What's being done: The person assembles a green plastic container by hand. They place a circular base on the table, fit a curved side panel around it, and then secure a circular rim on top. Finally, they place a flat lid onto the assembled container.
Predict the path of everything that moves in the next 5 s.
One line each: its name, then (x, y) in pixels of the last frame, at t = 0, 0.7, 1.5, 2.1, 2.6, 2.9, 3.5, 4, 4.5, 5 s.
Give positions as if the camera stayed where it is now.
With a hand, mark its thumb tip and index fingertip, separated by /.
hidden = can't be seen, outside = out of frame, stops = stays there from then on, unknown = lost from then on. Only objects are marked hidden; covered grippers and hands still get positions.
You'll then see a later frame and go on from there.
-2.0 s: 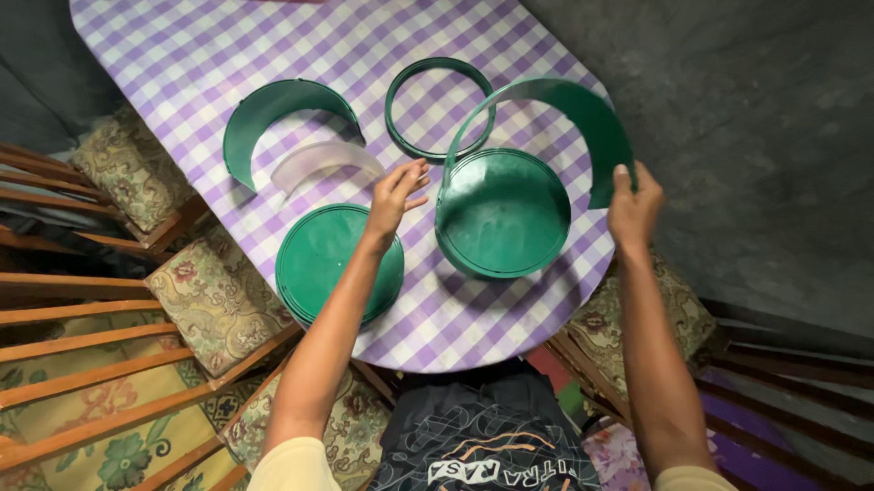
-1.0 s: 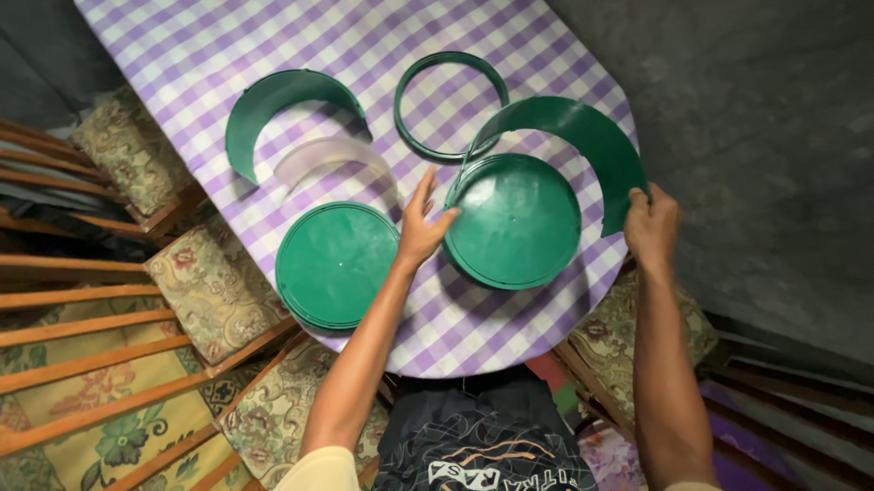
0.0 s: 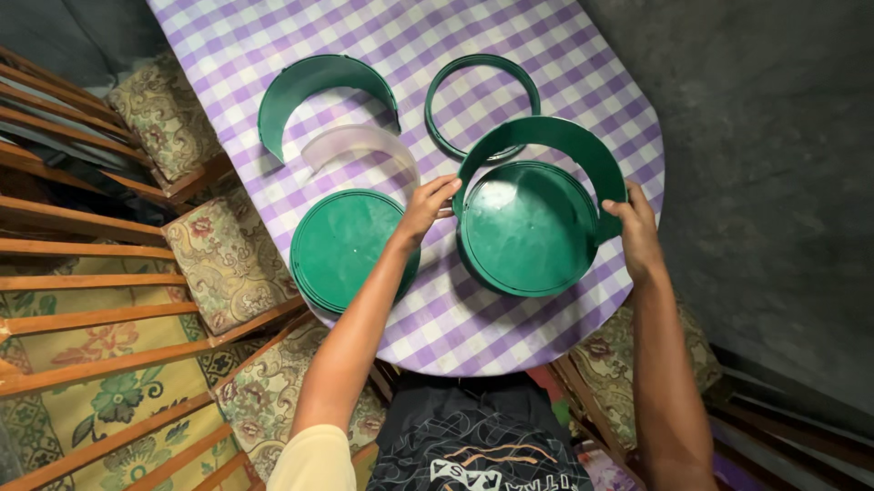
curved green side panel: (544, 131) (549, 141) (553, 144) (569, 157) (554, 154) (545, 150) (575, 192) (570, 185) stops
round green container base tier: (527, 229) (527, 229) (527, 229) (527, 229) (531, 228) (537, 235) (597, 252) stops
left hand: (455, 183)/(462, 180) (454, 181)/(465, 181) (462, 187)/(470, 181) (477, 189)/(478, 176) (453, 195)/(471, 191) (475, 249)/(466, 232) (548, 297)/(537, 292) (532, 284)/(528, 271) stops
right hand: (610, 205)/(609, 184) (610, 216)/(613, 189) (613, 225)/(614, 198) (543, 194)/(550, 187) (480, 185)/(481, 194) (496, 205)/(501, 197) (570, 265)/(580, 254) (560, 265)/(576, 244) (552, 265)/(566, 249) (549, 266)/(561, 255)

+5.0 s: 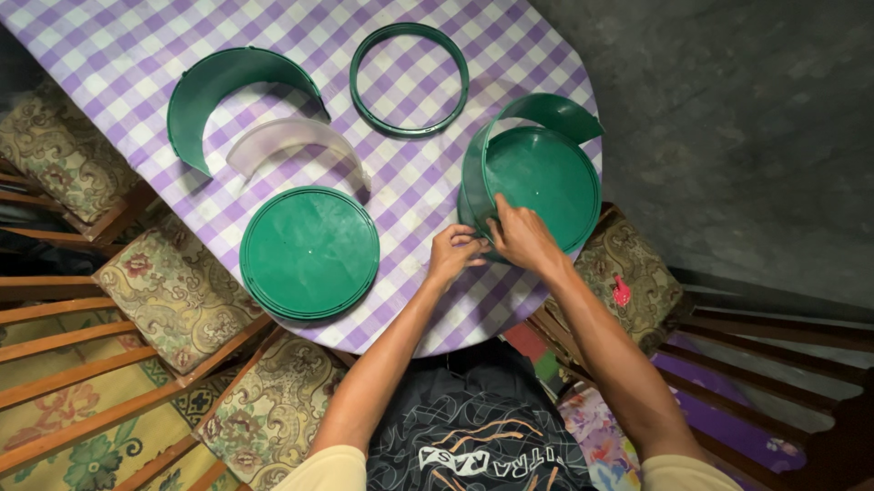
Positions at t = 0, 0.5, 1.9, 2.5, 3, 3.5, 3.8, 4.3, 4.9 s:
curved green side panel: (492, 128) (492, 125) (520, 115) (527, 112) (521, 111) (517, 117) (513, 117) (500, 131) (513, 148)
round green container base tier: (533, 194) (533, 192) (537, 190) (538, 186) (534, 185) (536, 183) (535, 184) (545, 182) (559, 190)
left hand: (481, 241)/(476, 232) (478, 239)/(475, 231) (481, 175)/(473, 140) (479, 168)/(475, 135) (479, 167)/(475, 135) (480, 168)/(475, 135) (478, 164)/(473, 132) (465, 178)/(463, 168) (489, 203)/(490, 187)
right hand: (490, 222)/(499, 208) (485, 221)/(496, 215) (558, 165)/(566, 156) (604, 137)/(605, 123) (594, 138)/(617, 110) (489, 228)/(493, 223) (489, 227)/(492, 224) (523, 241)/(519, 231) (508, 225)/(502, 190)

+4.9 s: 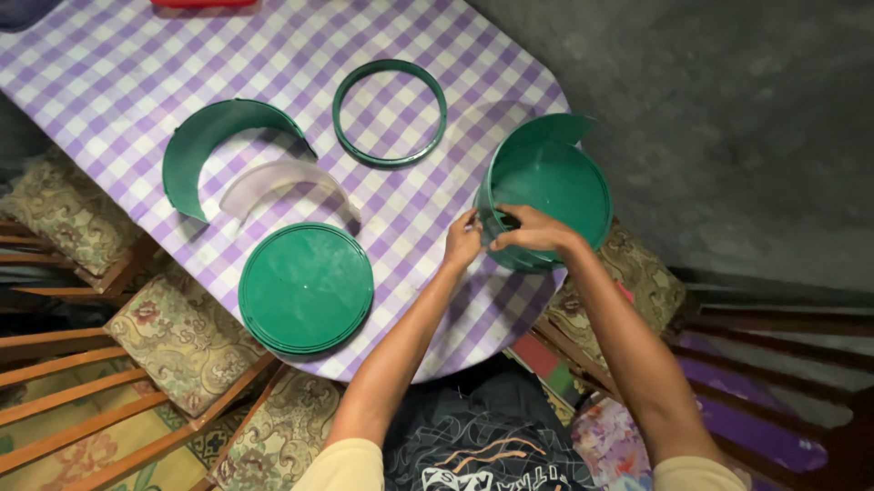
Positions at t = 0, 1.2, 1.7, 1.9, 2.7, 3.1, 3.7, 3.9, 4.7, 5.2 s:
curved green side panel: (493, 170) (434, 202) (435, 204) (436, 205) (462, 244) (453, 236) (461, 232) (462, 232) (457, 228) (453, 227)
round green container base tier: (546, 205) (491, 196) (489, 197) (486, 196) (497, 202) (496, 195) (497, 192) (495, 191) (490, 185) (490, 181)
left hand: (479, 223)/(479, 208) (448, 245)/(431, 222) (448, 247)/(433, 221) (447, 250)/(433, 223) (430, 224)/(423, 198) (434, 221)/(431, 198) (442, 221)/(439, 199) (442, 220)/(440, 200) (442, 215)/(440, 197) (440, 206)/(438, 192)
right hand: (496, 245)/(488, 211) (480, 256)/(480, 248) (463, 249)/(474, 243) (465, 249)/(478, 249) (504, 269)/(502, 263) (452, 237)/(460, 226) (459, 230)/(469, 221) (459, 231)/(467, 220) (459, 228)/(466, 214) (449, 222)/(456, 203)

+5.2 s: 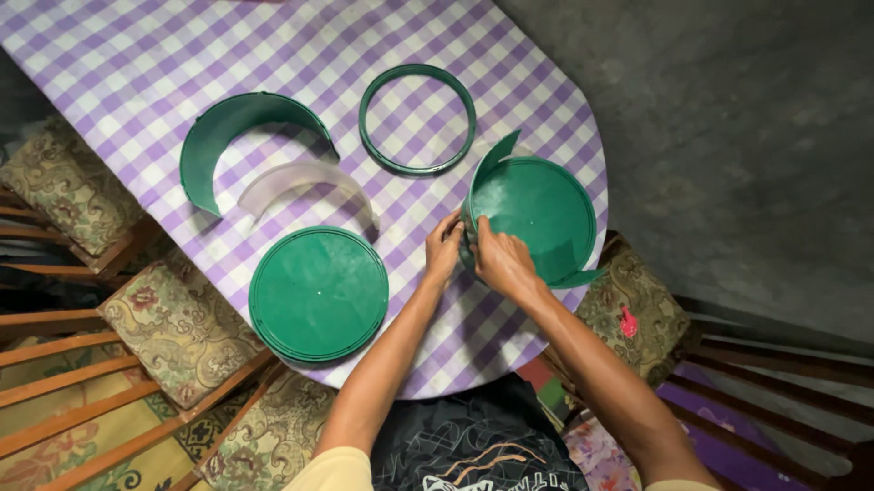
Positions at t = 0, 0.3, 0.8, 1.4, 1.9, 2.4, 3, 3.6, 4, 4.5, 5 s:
curved green side panel: (478, 254) (478, 252) (480, 254) (480, 254) (494, 278) (551, 302) (554, 298) (554, 295) (554, 296) (563, 271) (576, 233)
round green container base tier: (531, 221) (530, 218) (534, 220) (531, 224) (531, 237) (531, 237) (531, 237) (531, 237) (531, 237) (514, 229) (497, 253)
left hand: (461, 225)/(460, 210) (461, 225)/(459, 211) (461, 224)/(460, 211) (460, 223)/(458, 211) (438, 221)/(441, 210) (451, 219)/(448, 197) (472, 222)/(464, 214) (473, 219)/(464, 217) (475, 220)/(466, 221) (453, 229)/(444, 229) (482, 301)/(479, 296)
right hand: (474, 248)/(484, 229) (480, 259)/(483, 223) (501, 279)/(507, 275) (472, 262)/(487, 228) (506, 289)/(485, 250) (546, 320)/(529, 283) (488, 270)/(500, 260) (489, 271)/(498, 261) (488, 272)/(498, 257) (494, 270)/(521, 229) (577, 222)/(581, 202)

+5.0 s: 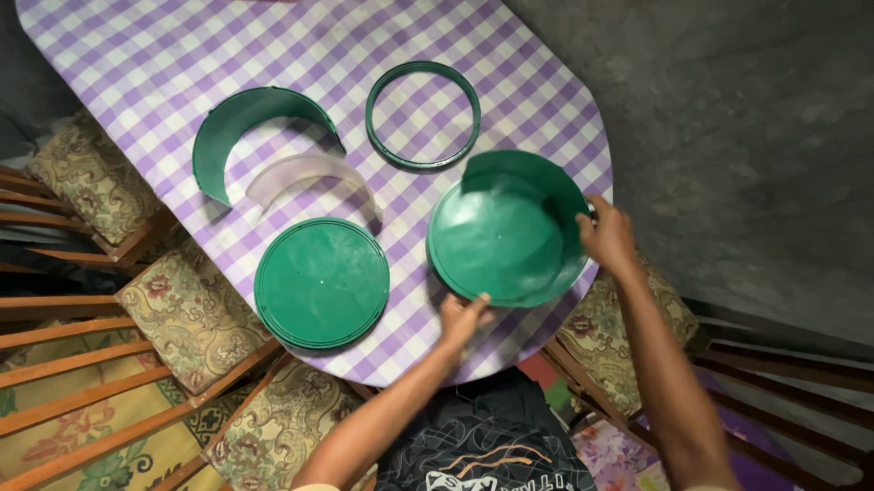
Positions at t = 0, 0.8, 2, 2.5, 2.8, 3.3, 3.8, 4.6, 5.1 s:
curved green side panel: (579, 225) (528, 193) (531, 192) (527, 193) (532, 194) stops
round green container base tier: (497, 239) (505, 257) (504, 248) (500, 250) (503, 249) (510, 248) (516, 248) (523, 248) (529, 247)
left hand: (485, 294)/(482, 289) (474, 205)/(473, 182) (464, 199)/(474, 192) (466, 201)/(474, 190) (465, 201)/(474, 192) (466, 200)/(474, 192) (466, 203)/(474, 195) (531, 257)/(524, 234) (555, 317)/(563, 275)
right hand: (579, 214)/(584, 195) (536, 194)/(537, 165) (559, 216)/(565, 197) (551, 209)/(557, 201) (552, 226)/(570, 204) (577, 259)/(579, 250) (577, 251)/(581, 252) (578, 240)/(593, 230) (586, 262)/(588, 277)

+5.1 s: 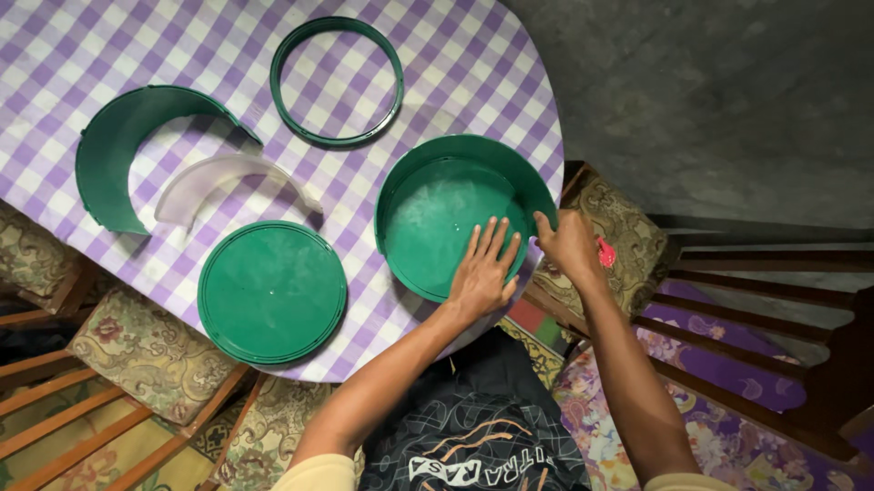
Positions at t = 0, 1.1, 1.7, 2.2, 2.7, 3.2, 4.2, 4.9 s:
curved green side panel: (467, 147) (466, 150) (463, 146) (449, 148) (453, 150) (461, 147) (447, 125) (433, 121)
round green container base tier: (456, 228) (456, 227) (458, 225) (455, 225) (452, 229) (450, 225) (445, 200) (442, 197)
left hand: (516, 280)/(517, 235) (514, 278)/(517, 237) (517, 277)/(520, 237) (514, 281)/(516, 239) (408, 174)/(396, 163) (396, 166)/(388, 184) (363, 227)/(366, 201) (360, 234)/(362, 217)
right hand: (537, 217)/(543, 232) (518, 223)/(535, 222) (503, 154)/(512, 157) (450, 145)/(448, 133) (442, 133)/(437, 113) (497, 146)/(498, 142) (521, 160)/(504, 166) (533, 63)/(525, 61)

